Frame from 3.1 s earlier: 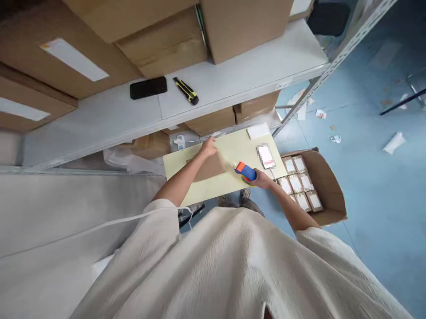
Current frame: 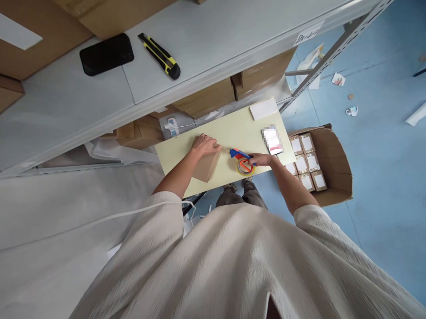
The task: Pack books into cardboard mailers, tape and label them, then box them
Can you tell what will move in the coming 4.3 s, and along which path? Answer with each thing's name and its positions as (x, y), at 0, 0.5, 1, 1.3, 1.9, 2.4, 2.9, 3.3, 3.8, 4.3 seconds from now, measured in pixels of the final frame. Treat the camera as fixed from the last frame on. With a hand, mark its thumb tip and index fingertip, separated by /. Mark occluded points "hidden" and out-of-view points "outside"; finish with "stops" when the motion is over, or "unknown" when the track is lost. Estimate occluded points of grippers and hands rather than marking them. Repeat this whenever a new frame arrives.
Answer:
small brown cardboard mailer: (207, 160) (207, 158) (210, 156) (209, 154) (207, 149) (206, 148) (201, 149) (197, 150) (199, 149) (201, 150)
orange and blue tape dispenser: hidden (244, 157) (245, 158) (247, 158) (251, 164) (249, 166) (239, 157) (248, 170) (244, 170) (240, 169)
left hand: (220, 148)/(216, 147) (215, 158)/(220, 144) (218, 162)/(220, 144) (217, 156)/(215, 139) (216, 143)/(203, 131) (224, 158)/(224, 139) (221, 147)/(211, 132) (214, 138)/(198, 129) (220, 158)/(221, 141) (219, 141)/(209, 127)

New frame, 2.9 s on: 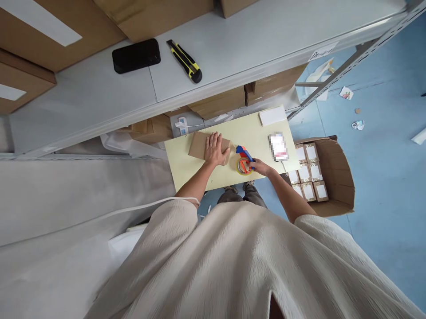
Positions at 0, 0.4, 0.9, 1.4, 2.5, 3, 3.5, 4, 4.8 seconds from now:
orange and blue tape dispenser: (245, 159) (253, 173) (249, 172) (245, 171) (246, 166) (251, 170) (244, 171) (238, 172) (247, 168)
left hand: (228, 148)/(220, 133) (223, 139)/(209, 129) (227, 158)/(229, 143) (227, 142)/(219, 128) (228, 157)/(223, 139) (228, 151)/(218, 136) (228, 149)/(216, 135) stops
right hand: (245, 167)/(244, 164) (255, 179)/(253, 175) unknown

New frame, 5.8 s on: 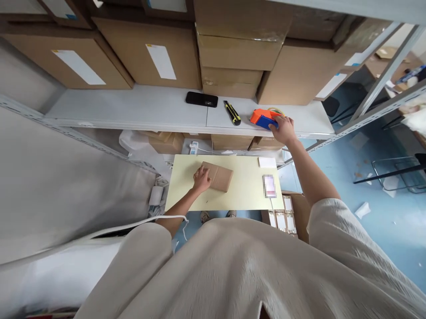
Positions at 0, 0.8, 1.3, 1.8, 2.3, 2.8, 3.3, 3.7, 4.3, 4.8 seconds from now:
left hand: (209, 179)/(209, 170) (204, 175)/(206, 167) (204, 169)/(200, 162) (199, 178)/(197, 172) (205, 191)/(209, 176) (213, 177)/(215, 173) (249, 178)/(252, 175) (253, 178)/(256, 176) (253, 178)/(255, 175) (267, 161)/(265, 159)
right hand: (268, 124)/(269, 116) (240, 165)/(239, 163) (229, 172)/(234, 169) (227, 177)/(231, 174) (218, 187)/(222, 174) (235, 178)/(234, 173) (272, 172)/(271, 171) (265, 164)/(267, 161) (266, 164)/(269, 160) (271, 160)/(272, 156)

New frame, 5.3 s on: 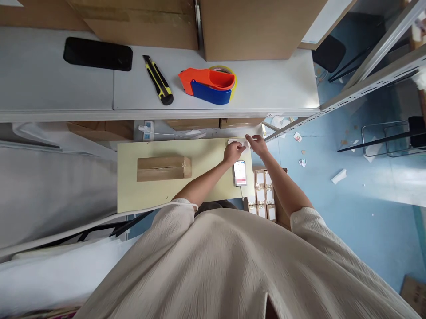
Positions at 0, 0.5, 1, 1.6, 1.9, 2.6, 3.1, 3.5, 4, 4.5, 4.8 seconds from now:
white shipping label: (244, 144) (255, 153) (257, 153) (265, 150) (252, 151) (184, 161) (154, 186) (140, 191) (138, 181) (118, 167) (113, 169)
white label backing paper: hidden hidden hidden hidden hidden hidden hidden hidden (137, 180) (99, 178) (64, 197)
left hand: (244, 148)/(242, 151) (243, 147)/(247, 144) (245, 143)/(248, 147) (241, 140)/(245, 139) (243, 145)/(242, 147) (187, 164)/(182, 161) (156, 178)/(150, 172) (144, 179)/(136, 175) (138, 178)/(127, 174) (91, 189)/(81, 189) (60, 204)/(47, 207)
right hand: (246, 135)/(250, 138) (256, 151)/(251, 149) (256, 147)/(253, 150) (268, 145)/(266, 146) (255, 145)/(255, 148) (182, 165)/(187, 162) (148, 178)/(156, 175) (135, 182)/(145, 176) (140, 174)/(146, 173) (129, 163)/(140, 162) (119, 160)/(131, 160)

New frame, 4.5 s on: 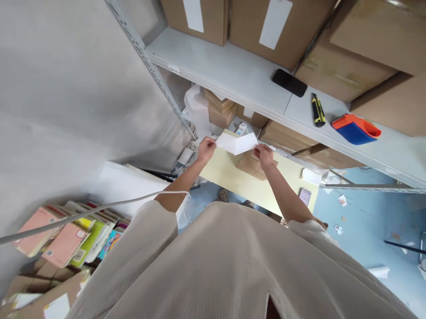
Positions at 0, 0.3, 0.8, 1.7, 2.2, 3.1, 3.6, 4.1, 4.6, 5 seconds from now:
white shipping label: (246, 143) (240, 141) (235, 143) (261, 158) (271, 157) (262, 158) (259, 161) stops
white label backing paper: (226, 143) (198, 142) (176, 141) hidden hidden hidden hidden hidden hidden hidden
left hand: (216, 146)/(213, 143) (192, 145)/(188, 143) (186, 143)/(184, 140) (264, 153)/(257, 148) (263, 155)/(258, 147) (252, 154)/(250, 147) (247, 158)/(251, 151) (248, 158)/(252, 154) (251, 169)/(257, 158) (245, 171)/(256, 158)
right hand: (255, 144)/(258, 147) (248, 138)/(252, 142) (241, 139)/(245, 142) (267, 159)/(263, 158) (284, 162)/(283, 162) (272, 163)/(272, 167) (270, 167)/(267, 168) (268, 169)/(266, 169) (258, 169)/(260, 159) (255, 173)/(260, 160)

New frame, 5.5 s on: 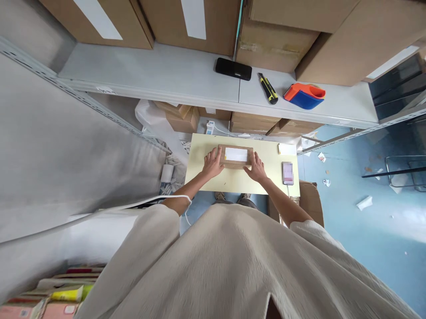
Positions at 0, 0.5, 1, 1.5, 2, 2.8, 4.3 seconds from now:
small brown cardboard mailer: (235, 157) (236, 161) (273, 158) (332, 186) (335, 211) (308, 208) (286, 202)
white shipping label: (236, 154) (238, 160) (275, 158) (337, 187) (339, 212) (312, 208) (289, 202)
left hand: (224, 165)/(221, 147) (224, 164)/(225, 149) (261, 157)/(264, 143) (319, 181)/(330, 169) (326, 203)/(332, 197) (301, 211)/(304, 207) (286, 201)/(289, 199)
right hand: (244, 167)/(251, 151) (244, 175)/(248, 153) (273, 175)/(288, 157) (327, 201)/(353, 191) (327, 222)/(352, 221) (306, 217)/(316, 216) (285, 202)/(286, 201)

